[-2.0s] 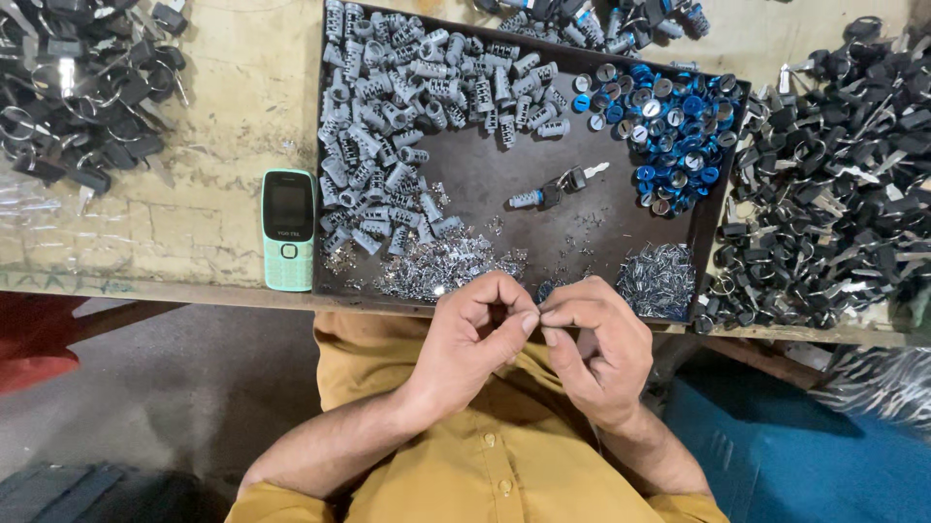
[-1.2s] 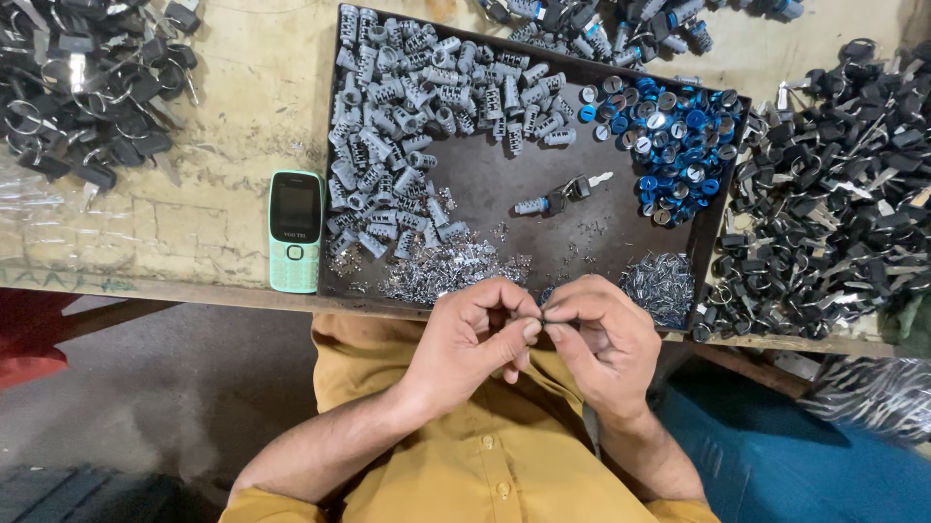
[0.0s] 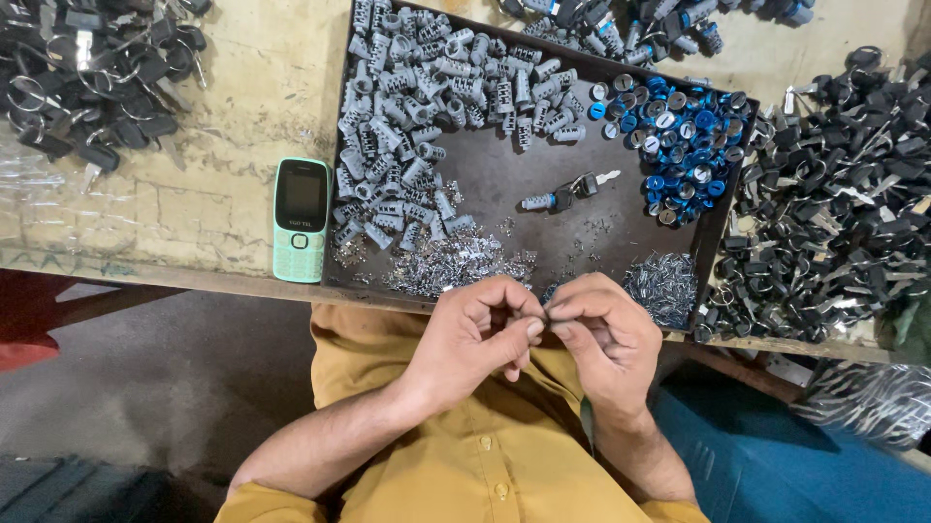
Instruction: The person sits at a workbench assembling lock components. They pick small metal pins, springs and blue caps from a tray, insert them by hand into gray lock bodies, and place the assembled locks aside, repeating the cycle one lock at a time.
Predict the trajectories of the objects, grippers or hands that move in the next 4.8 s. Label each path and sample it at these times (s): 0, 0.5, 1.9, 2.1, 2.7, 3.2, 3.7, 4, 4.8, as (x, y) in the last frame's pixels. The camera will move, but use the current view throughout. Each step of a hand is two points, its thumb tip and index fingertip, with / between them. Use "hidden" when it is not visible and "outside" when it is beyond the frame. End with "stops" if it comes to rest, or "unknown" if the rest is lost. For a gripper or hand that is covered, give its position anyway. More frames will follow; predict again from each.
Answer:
left hand: (536, 326)/(536, 324) (537, 324)/(542, 321) (559, 336)/(551, 340) (555, 336)/(549, 339) (568, 323)/(568, 331) (555, 323)/(555, 324) (553, 328)/(548, 330) (507, 316)/(509, 322) (488, 306)/(485, 309)
right hand: (556, 321)/(560, 313) (618, 297)/(628, 276) (706, 306)/(714, 294) (715, 299)/(726, 292) (583, 338)/(599, 334) (566, 333)/(581, 328) (567, 330)/(582, 316) (546, 217)/(552, 197) (504, 305)/(502, 268)

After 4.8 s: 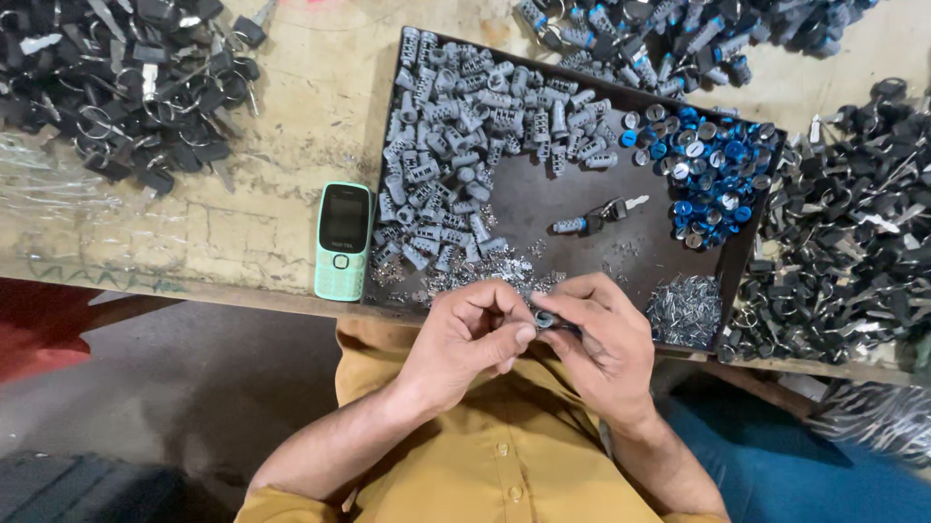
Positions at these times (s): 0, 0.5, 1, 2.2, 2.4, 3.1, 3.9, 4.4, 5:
gray lock cylinder with blue cap and black keys: (595, 218) (595, 218) (595, 218) (595, 218) (595, 218) (595, 218) (588, 285) (587, 353) hidden
gray slotted lock body: (545, 320) (569, 347) (574, 355) (565, 316) (572, 330) (548, 319) (519, 307) hidden hidden
blue lock cap: hidden hidden hidden hidden (577, 327) (558, 320) (534, 309) hidden hidden
left hand: (528, 331)/(523, 332) (556, 348)/(542, 343) (568, 353)/(544, 352) (560, 341)/(559, 327) (573, 349)/(573, 340) (579, 363)/(593, 305) (531, 316)/(537, 301) (545, 373)/(579, 345) (495, 312)/(484, 299)
right hand: (540, 329)/(541, 295) (571, 339)/(577, 324) (588, 348)/(592, 338) (596, 317)/(590, 293) (583, 341)/(583, 310) (553, 379)/(578, 338) (609, 319)/(626, 295) (583, 357)/(610, 332) (577, 265)/(568, 245)

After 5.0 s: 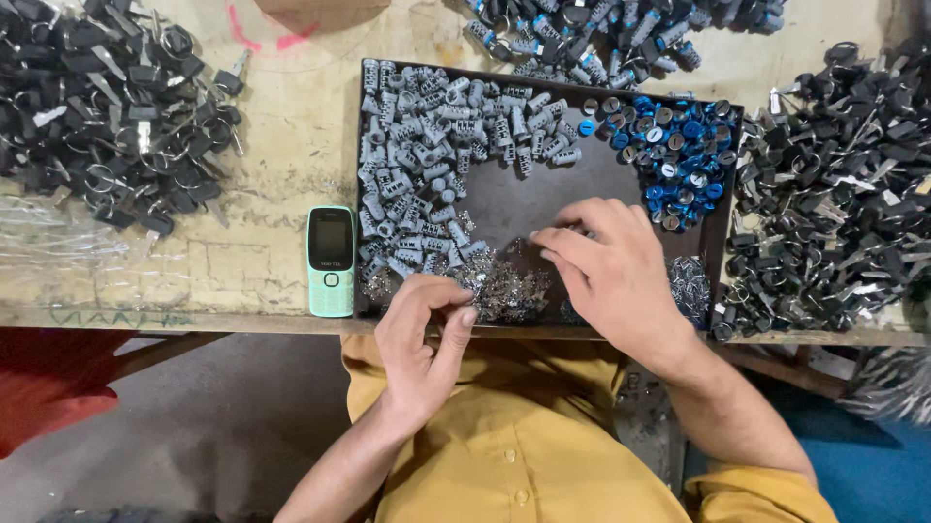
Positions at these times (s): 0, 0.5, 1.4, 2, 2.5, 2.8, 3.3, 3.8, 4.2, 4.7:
left hand: (472, 307)/(461, 296) (479, 305)/(469, 296) (530, 340)/(522, 340) (537, 322)/(532, 326) (549, 330)/(550, 330) stops
right hand: (546, 253)/(534, 236) (544, 247)/(528, 233) (544, 339)/(563, 302) (569, 302)/(575, 291) (562, 322)/(578, 316) (568, 326)/(574, 317) (572, 324)/(572, 312) (638, 276)/(647, 258) (646, 261)/(653, 255) (647, 256)/(649, 249)

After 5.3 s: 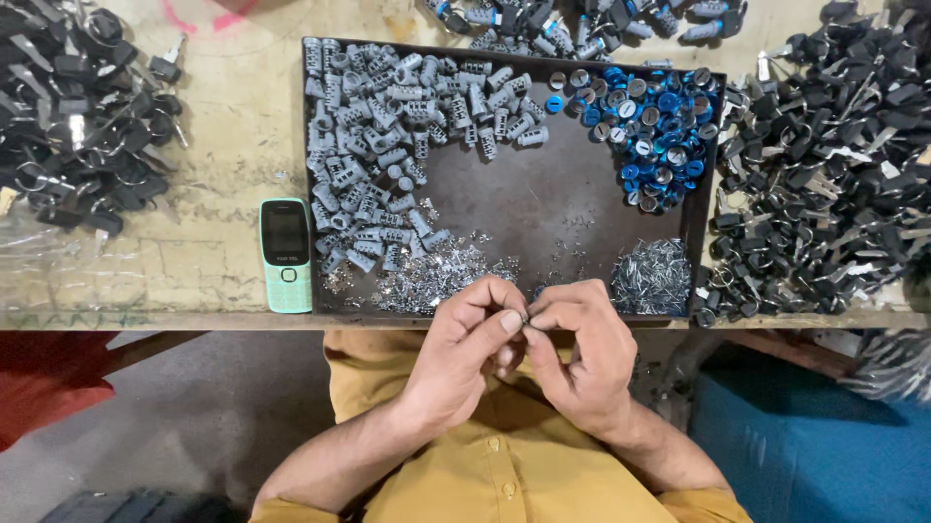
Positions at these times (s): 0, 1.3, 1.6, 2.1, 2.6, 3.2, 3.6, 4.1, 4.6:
right hand: (527, 324)/(543, 320) (513, 326)/(525, 317) (515, 324)/(532, 315) (515, 329)/(527, 323) (511, 325)/(526, 316) (520, 329)/(525, 327) (526, 325)/(532, 317) (524, 325)/(530, 317) (514, 331)/(526, 325)

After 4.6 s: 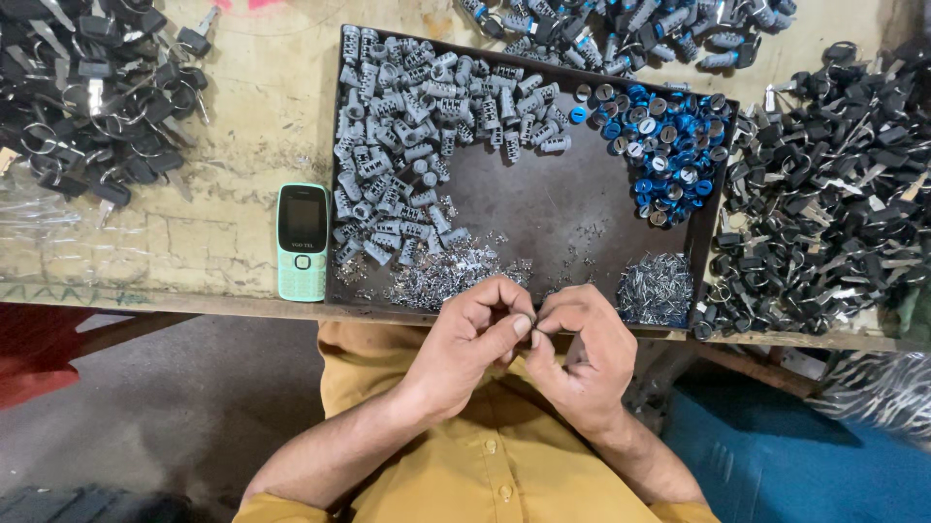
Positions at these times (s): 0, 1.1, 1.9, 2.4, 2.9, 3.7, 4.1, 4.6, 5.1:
gray slotted lock body: hidden hidden hidden hidden (441, 166) (538, 325) (538, 335) (535, 333) (526, 341)
left hand: (526, 322)/(528, 321) (527, 324)/(523, 323) (486, 316)/(483, 325) (459, 313)/(454, 319) (462, 319)/(457, 323) (517, 324)/(509, 329) (524, 338)/(510, 331) (518, 337)/(504, 331) (516, 342)/(494, 338)
right hand: (534, 330)/(549, 325) (533, 330)/(547, 324) (521, 218)/(523, 196) (467, 164)/(469, 145) (457, 188)/(434, 152) (542, 326)/(538, 308) (546, 331)/(534, 315) (545, 330)/(534, 312) (539, 339)/(530, 320)

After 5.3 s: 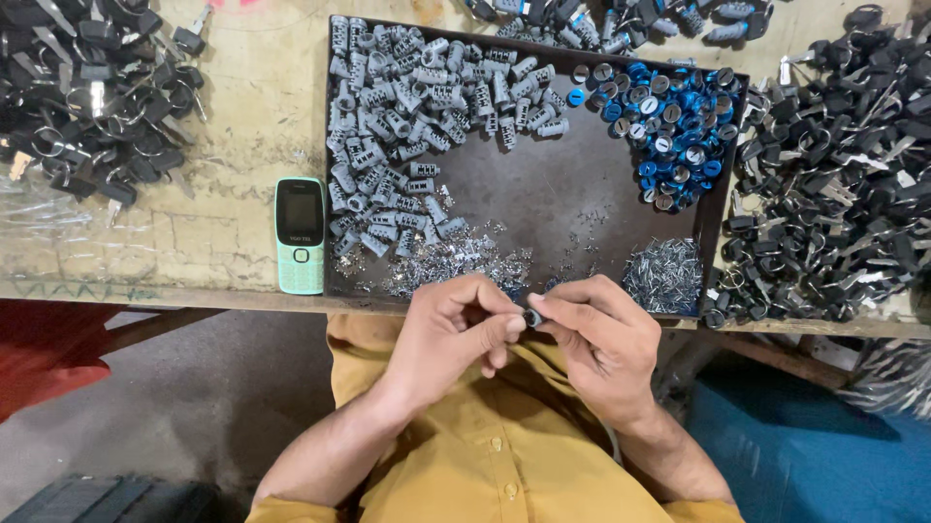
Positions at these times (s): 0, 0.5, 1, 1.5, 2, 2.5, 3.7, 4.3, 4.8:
gray slotted lock body: (531, 317) (506, 297) (520, 303) (536, 309) hidden hidden (526, 305) (513, 301) (498, 180)
blue lock cap: hidden hidden hidden (547, 306) (542, 319) hidden (540, 310) (524, 300) (510, 170)
black-headed keys on a ring: hidden hidden hidden hidden hidden hidden (601, 311) (549, 302) (533, 157)
left hand: (516, 327)/(511, 325) (508, 302)/(503, 296) (500, 305)/(501, 298) (538, 325)/(534, 315) (535, 324)/(525, 317) (561, 329)/(568, 314) (544, 316)/(545, 295) (524, 311)/(523, 280) (428, 272)/(424, 258)
right hand: (543, 318)/(538, 297) (562, 281)/(574, 251) (675, 158)/(673, 147) (561, 316)/(555, 294) (552, 324)/(547, 305) (539, 327)/(560, 307) (601, 314)/(614, 297) (541, 304)/(547, 286) (509, 228)/(493, 217)

